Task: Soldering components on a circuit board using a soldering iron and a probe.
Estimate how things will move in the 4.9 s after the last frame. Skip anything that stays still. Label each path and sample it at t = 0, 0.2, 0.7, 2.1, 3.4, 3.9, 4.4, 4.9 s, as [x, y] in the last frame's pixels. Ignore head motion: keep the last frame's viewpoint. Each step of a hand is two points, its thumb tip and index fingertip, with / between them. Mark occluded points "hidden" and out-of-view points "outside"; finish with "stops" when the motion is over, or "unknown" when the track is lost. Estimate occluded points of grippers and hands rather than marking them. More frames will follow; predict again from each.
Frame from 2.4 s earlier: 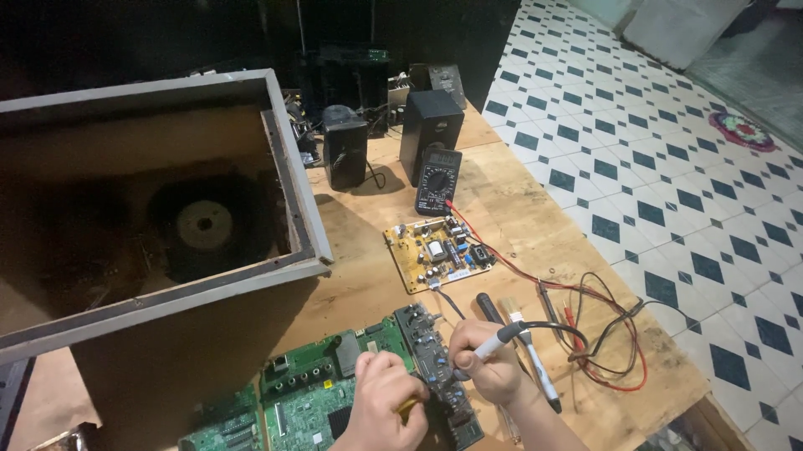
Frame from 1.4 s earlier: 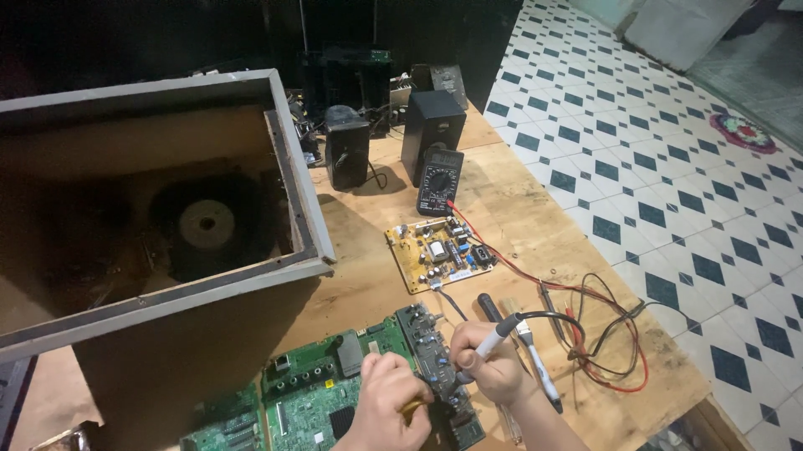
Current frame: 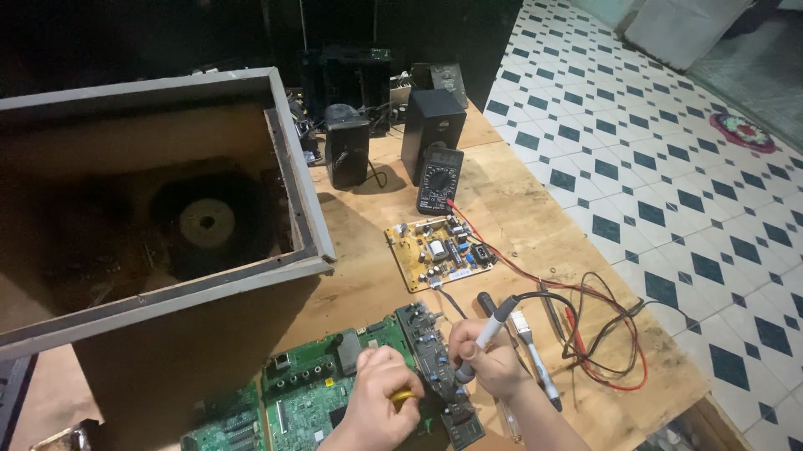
white and grey soldering iron: [487, 335] [486, 335] [495, 331] [484, 332] [492, 327] [483, 327] [485, 326] [470, 342]
right hand: [464, 343]/[453, 363] [462, 345]/[453, 365] [475, 338]/[461, 360] [459, 339]/[458, 359] [472, 335]/[458, 354] [463, 334]/[454, 355] [467, 334]/[456, 358] [436, 360]/[447, 370]

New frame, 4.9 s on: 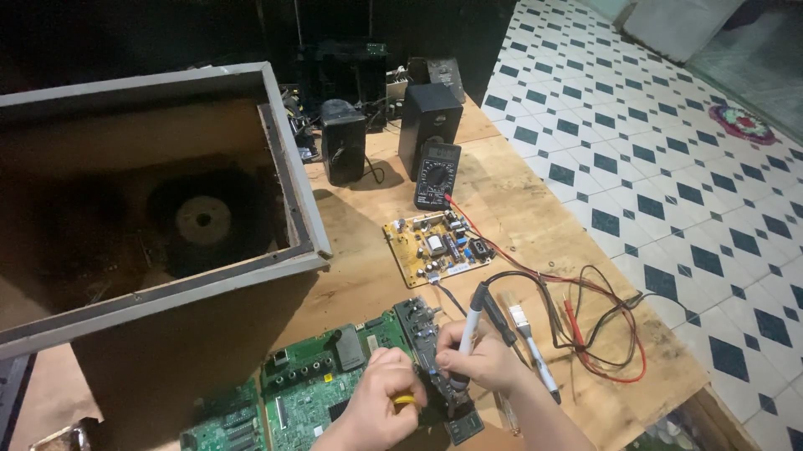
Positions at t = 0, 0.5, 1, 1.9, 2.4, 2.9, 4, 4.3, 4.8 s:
white and grey soldering iron: [468, 337] [470, 335] [466, 336] [486, 320] [488, 319] [483, 320] stops
right hand: [433, 356]/[445, 365] [436, 355]/[447, 362] [432, 361]/[442, 366] [457, 325]/[461, 343] [460, 323]/[461, 341] [455, 327]/[454, 342] [455, 330]/[457, 350] stops

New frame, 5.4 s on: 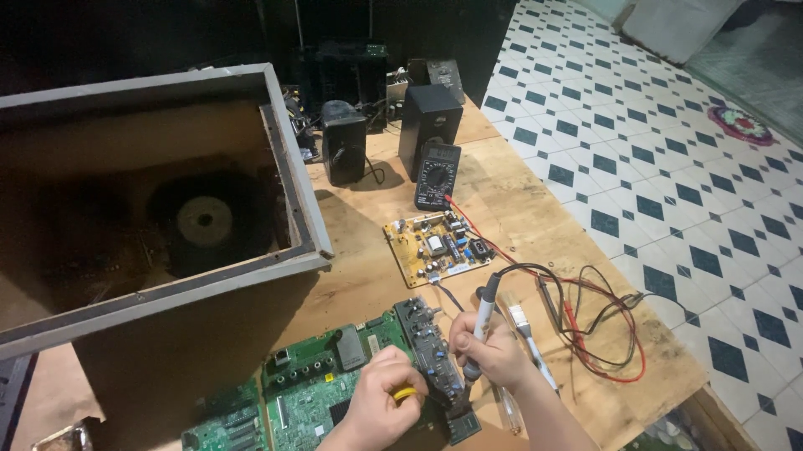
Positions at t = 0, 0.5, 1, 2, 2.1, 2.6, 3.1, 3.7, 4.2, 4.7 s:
right hand: [454, 334]/[456, 351] [451, 337]/[455, 352] [450, 344]/[459, 356] stops

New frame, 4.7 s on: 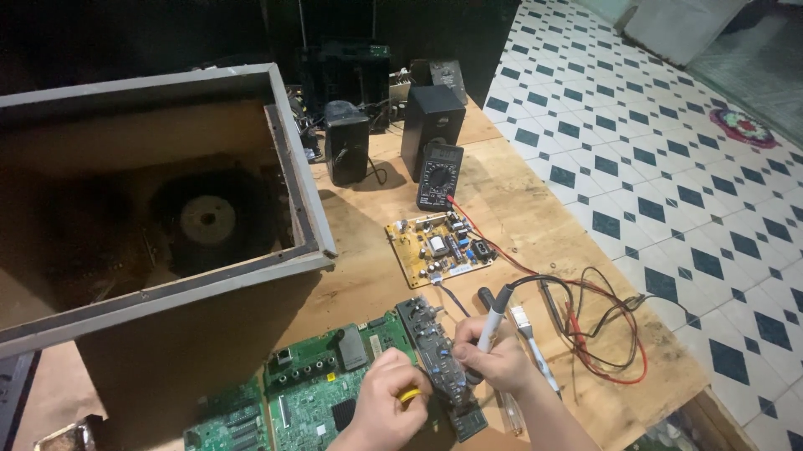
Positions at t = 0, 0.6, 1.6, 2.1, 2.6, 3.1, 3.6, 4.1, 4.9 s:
left hand: [416, 395]/[424, 399] [415, 398]/[423, 402] [428, 396]/[437, 397] [429, 397]/[437, 397] [427, 399]/[436, 400] [427, 384]/[431, 384] [418, 379]/[426, 379] stops
right hand: [451, 347]/[464, 362] [451, 348]/[461, 361] [453, 339]/[471, 353] [451, 342]/[469, 355] [450, 343]/[466, 356] [459, 333]/[470, 349] [469, 324]/[476, 341] [461, 330]/[468, 344] [458, 332]/[467, 345]

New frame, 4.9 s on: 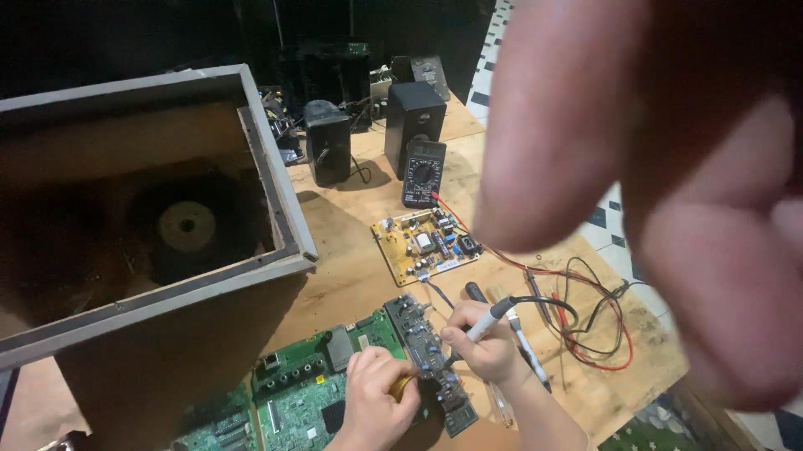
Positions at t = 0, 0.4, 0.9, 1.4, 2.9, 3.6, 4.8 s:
right hand: [443, 328]/[453, 341] [444, 328]/[453, 342] [442, 329]/[452, 343] [438, 333]/[446, 349] [430, 332]/[443, 349] [428, 333]/[442, 351] [434, 328]/[447, 347]

